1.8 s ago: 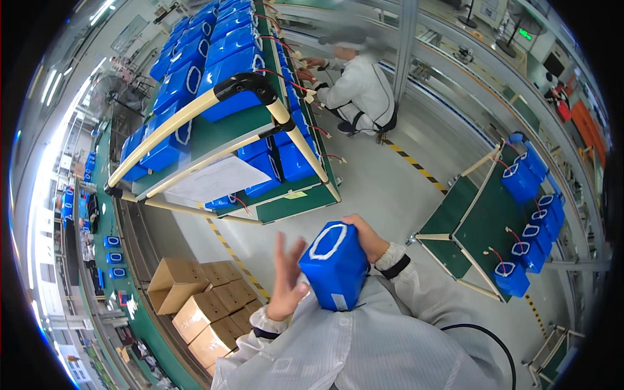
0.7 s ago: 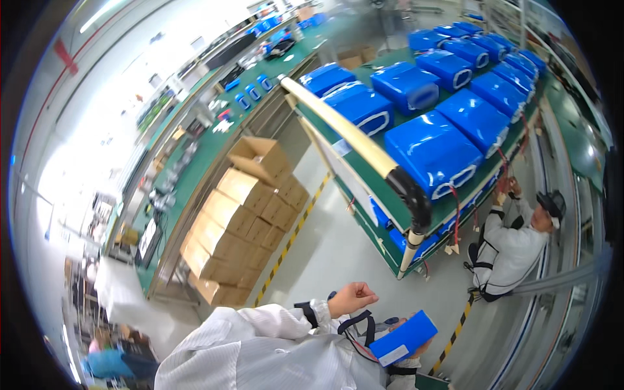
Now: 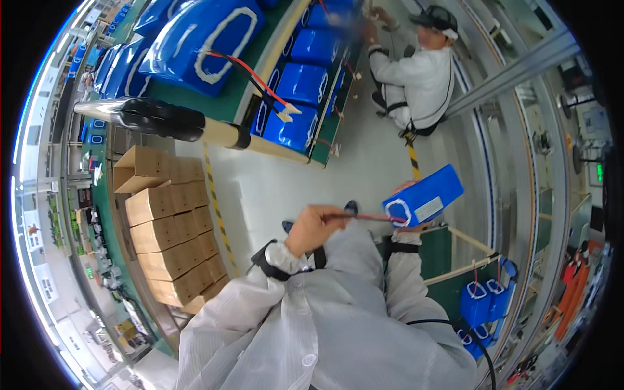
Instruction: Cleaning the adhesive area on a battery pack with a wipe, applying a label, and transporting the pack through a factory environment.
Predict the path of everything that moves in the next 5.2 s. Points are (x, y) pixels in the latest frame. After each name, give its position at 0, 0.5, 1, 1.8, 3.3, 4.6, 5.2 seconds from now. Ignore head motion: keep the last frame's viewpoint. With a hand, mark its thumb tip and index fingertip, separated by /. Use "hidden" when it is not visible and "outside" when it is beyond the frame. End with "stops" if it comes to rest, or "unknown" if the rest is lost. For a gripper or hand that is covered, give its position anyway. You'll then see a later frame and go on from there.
blue battery pack with red and black leads: (423, 199) (446, 226) (429, 248) (409, 262) hidden hidden hidden
open cardboard box with white foam insert: (141, 169) (141, 169) (141, 169) (141, 169) (141, 169) (145, 170) (154, 185)
left hand: (343, 223)/(348, 212) (366, 212)/(363, 202) (162, 181)/(163, 189) (165, 189)/(162, 192) (227, 265)/(227, 261) (153, 183)/(153, 189) (161, 202)/(162, 208)
right hand: (440, 203)/(421, 182) (437, 226)/(432, 215) (426, 231)/(421, 223) (412, 241)/(407, 234) unknown

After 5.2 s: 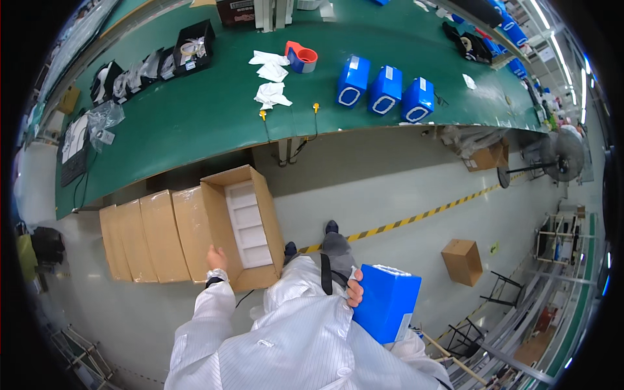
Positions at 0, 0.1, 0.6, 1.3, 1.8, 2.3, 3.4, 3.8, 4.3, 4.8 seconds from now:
blue battery pack with red and black leads: hidden hidden hidden (324, 115) (244, 116) (222, 127) (223, 101) (219, 100) (224, 90) (208, 90)
open cardboard box with white foam insert: (244, 228) (247, 228) (257, 231) (238, 182) stops
left hand: (220, 248)/(213, 244) (221, 247)/(215, 243) (229, 253)/(212, 252) (312, 125)/(296, 110) (229, 128)/(237, 134) (197, 135)/(215, 136) (212, 94)/(211, 103) (200, 90)/(199, 103) (231, 111)/(234, 85) (201, 96)/(183, 102)

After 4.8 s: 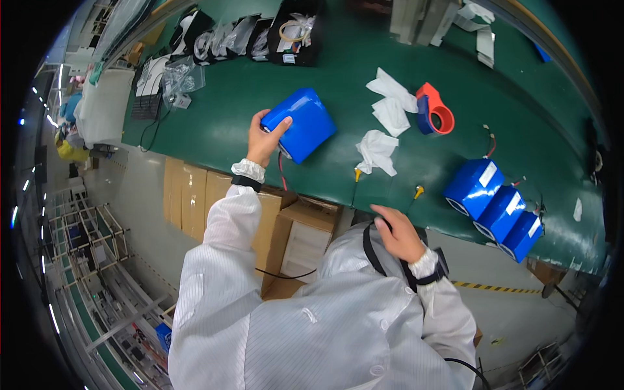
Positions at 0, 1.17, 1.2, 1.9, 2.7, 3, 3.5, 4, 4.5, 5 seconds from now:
blue battery pack with red and black leads: (299, 124) (304, 147) (304, 147) (312, 142) stops
open cardboard box with white foam insert: (300, 246) (300, 246) (300, 246) (300, 246) (300, 265) (301, 268) (301, 268) (314, 240) (334, 226) (334, 226)
left hand: (291, 122)/(270, 113) (311, 168)/(279, 153) (313, 168)/(281, 152) (314, 154)/(281, 144) (282, 289)/(274, 294) (356, 327)/(349, 325) (358, 328)/(358, 326) (299, 338)/(301, 335) (273, 328)/(276, 327) (249, 320)/(254, 319)
right hand: (381, 219)/(376, 207) (297, 180)/(298, 157) (305, 161)/(310, 131) (319, 226)/(314, 232) (432, 261)/(430, 268) (402, 267)/(401, 261) (329, 276)/(340, 266) (338, 246)/(339, 242) (363, 271)/(372, 267) (281, 286)/(289, 280)

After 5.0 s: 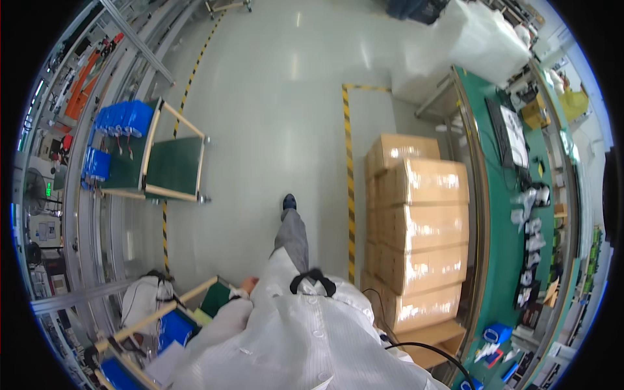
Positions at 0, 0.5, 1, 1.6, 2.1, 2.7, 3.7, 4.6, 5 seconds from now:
left hand: (261, 280)/(258, 280) (243, 181)/(241, 182) (264, 114)/(261, 119) (292, 78)/(289, 81) (319, 27)/(318, 29) (346, 12)/(342, 14) (411, 13)/(408, 14) (465, 40)/(463, 41) (489, 60)/(488, 62)
right hand: (357, 322)/(360, 321) (349, 230)/(351, 230) (351, 171)/(351, 171) (372, 69)/(372, 74) (371, 55)/(372, 60) (399, 35)/(398, 39) (438, 43)/(435, 45) (450, 51)/(447, 51) (462, 61)/(458, 60)

